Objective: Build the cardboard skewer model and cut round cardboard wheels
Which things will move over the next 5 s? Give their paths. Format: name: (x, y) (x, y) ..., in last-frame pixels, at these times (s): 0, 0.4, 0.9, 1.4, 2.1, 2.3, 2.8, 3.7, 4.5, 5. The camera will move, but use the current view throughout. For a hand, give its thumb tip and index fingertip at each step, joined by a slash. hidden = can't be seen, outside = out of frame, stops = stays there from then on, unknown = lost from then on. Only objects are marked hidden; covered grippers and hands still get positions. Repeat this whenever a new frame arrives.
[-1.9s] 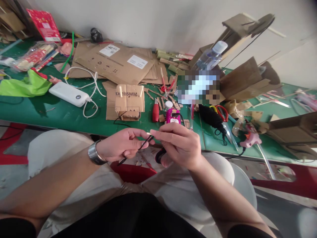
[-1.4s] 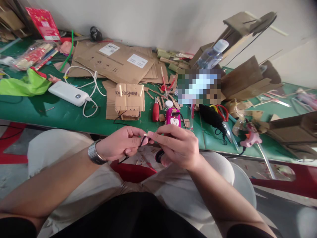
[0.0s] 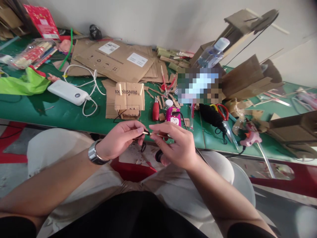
wooden skewer: (152, 134) (154, 134) (154, 134) (154, 133) (153, 134) (152, 134) (153, 135) (153, 136) (152, 138) (154, 142)
black string: (143, 145) (140, 143) (142, 145) (138, 135) (143, 133) (143, 133) (146, 135) stops
left hand: (146, 128)/(145, 132) (147, 131)/(145, 133) (152, 133)/(148, 137) (148, 135)/(144, 133) (145, 133)/(145, 134) (145, 133)/(146, 133) stops
right hand: (152, 135)/(149, 128) (153, 134)/(149, 127) (151, 133)/(146, 132) (151, 131)/(149, 130) (151, 131)/(149, 132) (151, 132)/(148, 132) (150, 132)/(150, 132) (149, 133)/(144, 131) (150, 131)/(149, 134) (150, 132)/(150, 136)

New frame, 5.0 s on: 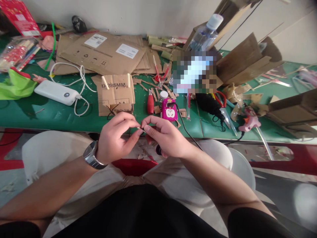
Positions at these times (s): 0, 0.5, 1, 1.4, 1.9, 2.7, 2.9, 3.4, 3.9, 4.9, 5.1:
wooden skewer: (148, 135) (156, 140) (157, 146) (158, 147) (158, 144) (157, 143) (156, 142) (154, 142) (155, 141) (155, 130) (158, 128)
black string: (140, 129) (142, 127) (141, 127) (141, 127) (142, 127) (144, 127) (143, 127) (124, 131) (144, 132) (140, 131) (139, 131)
left hand: (140, 129)/(140, 128) (138, 128)/(141, 128) (139, 128)/(142, 129) (140, 130)/(141, 129) (137, 129)/(138, 129) (139, 132)/(141, 128) (142, 134)/(146, 119) (140, 132)/(146, 134) (141, 132)/(145, 122) (136, 131)/(138, 129) (136, 131)/(137, 130)
right hand: (142, 125)/(144, 130) (141, 123)/(144, 128) (142, 122)/(142, 128) (142, 123)/(140, 127) (143, 122)/(141, 123) (141, 120)/(143, 120) (139, 121)/(142, 120) (139, 123)/(141, 121) (138, 123)/(143, 121) (142, 133)/(144, 133) (142, 133)/(143, 133)

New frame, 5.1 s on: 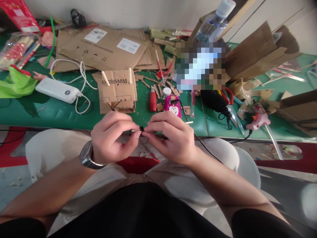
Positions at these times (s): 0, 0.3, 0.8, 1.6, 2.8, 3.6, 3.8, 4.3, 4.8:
black string: (141, 130) (140, 131) (139, 132) (140, 133) (137, 139) (141, 138) (141, 138) (141, 138) (141, 134)
left hand: (138, 130)/(139, 129) (138, 132)/(139, 132) (137, 127)/(136, 133) (137, 125)/(135, 132) (139, 129)/(136, 137) (140, 133)/(139, 135) (140, 134)/(139, 137) (140, 133)/(139, 137) (141, 132)/(140, 134)
right hand: (144, 132)/(145, 132) (144, 133)/(143, 133) (143, 135)/(142, 134) (144, 135)/(143, 136) (145, 134)/(143, 137) (146, 134)/(143, 136) (147, 134)/(144, 138) (146, 133)/(144, 135) (146, 133)/(143, 135)

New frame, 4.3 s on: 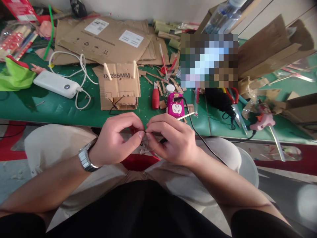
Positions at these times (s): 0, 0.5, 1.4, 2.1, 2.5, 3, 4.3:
wooden skewer: (165, 124) (165, 126) (164, 126) (164, 125) (165, 126) (163, 125) (159, 120)
black string: (144, 137) (144, 133) (145, 132) (145, 130) (145, 130) (136, 131) (129, 128)
left hand: (143, 131)/(142, 136) (144, 130)/(143, 132) (144, 129)/(143, 130) (147, 136)/(146, 130) (148, 134)/(145, 130) (148, 132)/(143, 131) (142, 125)/(136, 127)
right hand: (149, 131)/(147, 134) (149, 131)/(146, 133) (150, 130)/(147, 134) (152, 128)/(149, 130) (153, 128)/(151, 130) (153, 129)/(147, 128) (160, 120)/(155, 122)

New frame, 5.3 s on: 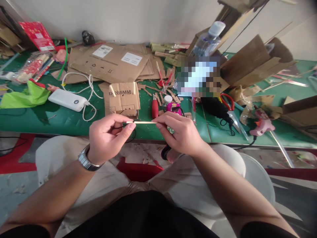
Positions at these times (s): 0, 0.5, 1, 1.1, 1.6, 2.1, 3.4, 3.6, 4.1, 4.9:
cardboard box model with protruding sticks: (122, 100) (122, 100) (122, 100) (121, 102) (127, 113) (127, 116) (126, 116) (126, 116) (126, 117) (124, 120)
wooden skewer: (152, 122) (151, 123) (151, 119) (149, 118) (152, 121) (152, 122) (151, 122) (152, 122) (152, 123) (147, 107)
black string: (132, 136) (131, 134) (127, 132) (126, 132) (128, 137) (128, 136) (125, 136) (125, 137) (124, 138) (118, 140)
left hand: (133, 123)/(131, 123) (133, 126)/(135, 120) (124, 115)/(114, 85) (124, 114)/(119, 86) (128, 121)/(126, 102) (123, 121)/(124, 100) (109, 120)/(114, 99) (111, 121)/(115, 101) (112, 124)/(116, 102) (73, 96)/(106, 94)
right hand: (158, 124)/(153, 124) (159, 125)/(152, 125) (156, 120)/(151, 121) (154, 120)/(149, 120) (152, 121)/(147, 121) (153, 122)/(148, 122) (157, 124)/(147, 121) (157, 124)/(146, 121) (157, 123)/(147, 122) (174, 126)/(159, 123)

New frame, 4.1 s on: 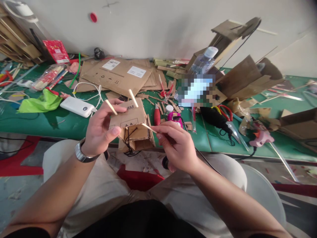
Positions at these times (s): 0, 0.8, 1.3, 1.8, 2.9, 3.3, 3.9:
cardboard box model with protruding sticks: (133, 125) (131, 127) (138, 113) (145, 115) (143, 115) (142, 114) (139, 113)
wooden skewer: (155, 131) (151, 117) (142, 127) (144, 127) (140, 130) (140, 130) (140, 133)
black string: (129, 143) (125, 145) (130, 132) (138, 133) (136, 134) (136, 134) (146, 144)
left hand: (120, 130)/(125, 111) (90, 106)/(116, 104) (101, 114)/(107, 101) (109, 121)/(113, 105) (104, 125)/(110, 105) (106, 129)/(108, 105) (109, 139)/(107, 109)
right hand: (160, 131)/(150, 130) (175, 134)/(161, 131) (172, 144)/(159, 143) (169, 146)/(158, 147) (166, 146)/(160, 154) (165, 145)/(159, 154) (158, 142)/(158, 151)

